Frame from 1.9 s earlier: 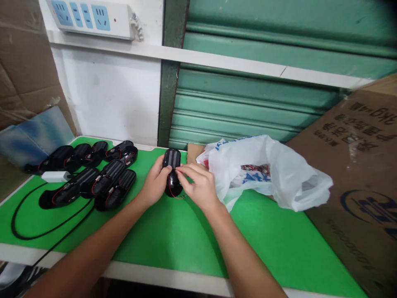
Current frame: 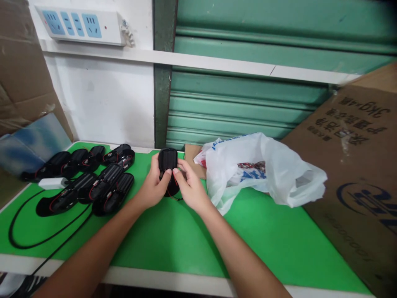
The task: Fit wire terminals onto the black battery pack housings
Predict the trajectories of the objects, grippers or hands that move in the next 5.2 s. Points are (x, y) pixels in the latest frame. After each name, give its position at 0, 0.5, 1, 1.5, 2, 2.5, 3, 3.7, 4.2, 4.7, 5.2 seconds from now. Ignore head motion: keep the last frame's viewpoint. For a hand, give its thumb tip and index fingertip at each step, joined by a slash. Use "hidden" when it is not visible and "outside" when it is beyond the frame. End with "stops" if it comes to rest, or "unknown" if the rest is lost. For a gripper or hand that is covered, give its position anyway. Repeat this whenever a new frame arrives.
left hand: (171, 168)/(168, 154) (172, 168)/(168, 154) (170, 168)/(168, 155) (171, 169)/(168, 155) (165, 158)/(172, 153) (169, 164)/(175, 158) (167, 165)/(175, 160) (168, 161)/(175, 156) (175, 169)/(172, 157) (173, 170)/(169, 155) (173, 170)/(169, 155)
right hand: (173, 169)/(169, 161) (173, 168)/(168, 163) (171, 169)/(168, 163) (170, 169)/(167, 162) (177, 173)/(173, 167) (177, 174)/(173, 175) (175, 175)/(170, 176) (178, 169)/(176, 161) (177, 170)/(178, 155) stops

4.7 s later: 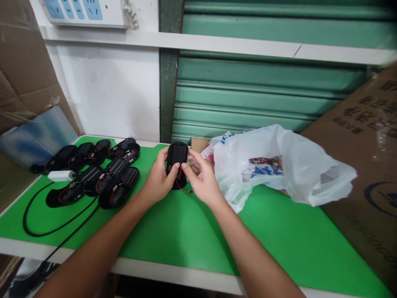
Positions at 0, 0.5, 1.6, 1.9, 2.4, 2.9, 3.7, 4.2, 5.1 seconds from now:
left hand: (179, 164)/(175, 148) (178, 164)/(175, 149) (178, 163)/(175, 146) (179, 163)/(177, 145) (179, 163)/(176, 145) (170, 162)/(173, 144) (177, 163)/(178, 163) (178, 164)/(179, 161) (174, 174)/(175, 148)
right hand: (181, 163)/(182, 150) (181, 163)/(181, 149) (181, 162)/(183, 150) (181, 163)/(184, 152) (180, 163)/(183, 154) (181, 162)/(185, 154) (181, 162)/(180, 156) (184, 162)/(183, 159) (182, 161)/(185, 159)

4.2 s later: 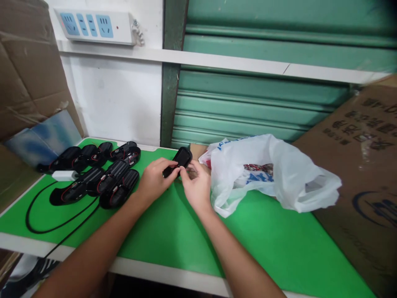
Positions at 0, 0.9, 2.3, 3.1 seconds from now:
black battery pack housing with red wire: (178, 162) (176, 165) (68, 144) (70, 153)
left hand: (177, 168)/(178, 165) (172, 177)/(175, 153) (77, 151)/(64, 147) (82, 144)/(56, 128)

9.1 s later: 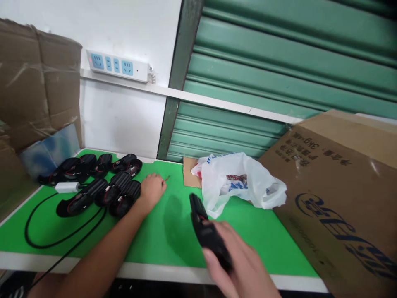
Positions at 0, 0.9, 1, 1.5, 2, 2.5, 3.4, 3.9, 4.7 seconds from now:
black battery pack housing with red wire: (202, 222) (172, 191) (172, 191) (175, 196) (179, 181) (173, 181) (173, 187) stops
black battery pack housing with red wire: (216, 245) (185, 193) (187, 196) (189, 199) (195, 192) stops
left hand: (162, 181)/(162, 184) (162, 179)/(163, 178) (165, 178)/(165, 179) (178, 185)/(174, 181) (176, 169)/(171, 168) (173, 164)/(176, 169) (167, 166)/(179, 176) (168, 168)/(178, 171) (168, 170)/(175, 173)
right hand: (200, 242)/(196, 218) (175, 187)/(174, 180) (180, 178)/(177, 174) (186, 183)/(182, 185) (185, 182)/(181, 178) (179, 187)/(180, 178) (177, 187)/(174, 188) (182, 188)/(177, 184) (181, 186)/(177, 181)

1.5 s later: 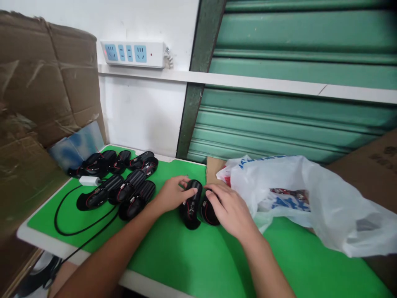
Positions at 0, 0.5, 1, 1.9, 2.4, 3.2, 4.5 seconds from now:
black battery pack housing with red wire: (192, 204) (197, 189) (189, 189) (188, 196) (188, 195) (189, 194) (191, 196)
black battery pack housing with red wire: (211, 209) (220, 201) stops
left hand: (197, 191)/(193, 184) (194, 173)/(189, 170) (189, 167)/(195, 172) (182, 168)/(198, 181) (184, 171)/(197, 175) (184, 173)/(194, 176) unknown
right hand: (208, 190)/(202, 191) (206, 190)/(201, 183) (197, 195)/(199, 184) (195, 195)/(191, 196) (201, 197)/(194, 192) (199, 194)/(195, 188) (192, 196)/(199, 175)

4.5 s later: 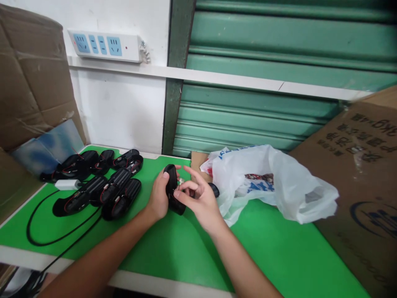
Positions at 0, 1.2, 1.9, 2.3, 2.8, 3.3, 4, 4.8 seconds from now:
right hand: (175, 189)/(181, 169) (181, 189)/(173, 189) (181, 191)/(178, 175) (182, 190)/(176, 173) (181, 190)/(177, 171) (181, 190)/(176, 173) (178, 190)/(171, 178) (180, 191)/(174, 188)

